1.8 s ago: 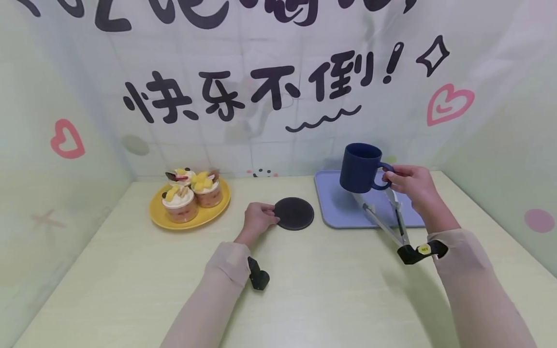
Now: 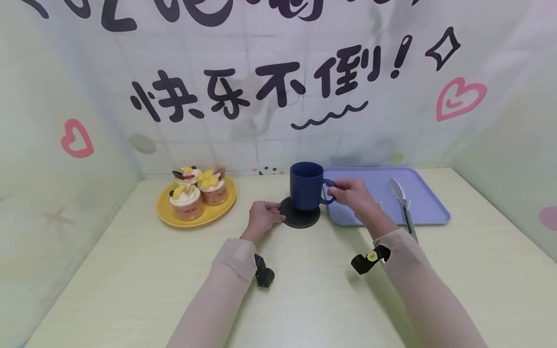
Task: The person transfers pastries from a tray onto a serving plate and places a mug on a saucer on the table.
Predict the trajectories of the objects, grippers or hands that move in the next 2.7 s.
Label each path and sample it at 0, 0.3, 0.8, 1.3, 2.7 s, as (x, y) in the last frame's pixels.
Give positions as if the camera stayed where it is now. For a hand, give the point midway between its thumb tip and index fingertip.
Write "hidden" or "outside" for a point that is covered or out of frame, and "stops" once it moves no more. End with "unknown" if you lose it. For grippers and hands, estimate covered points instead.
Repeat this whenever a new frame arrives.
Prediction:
left hand: (275, 212) (275, 212) (274, 212) (275, 212) (260, 208)
right hand: (322, 186) (318, 190) (314, 191) (317, 197) (344, 188)

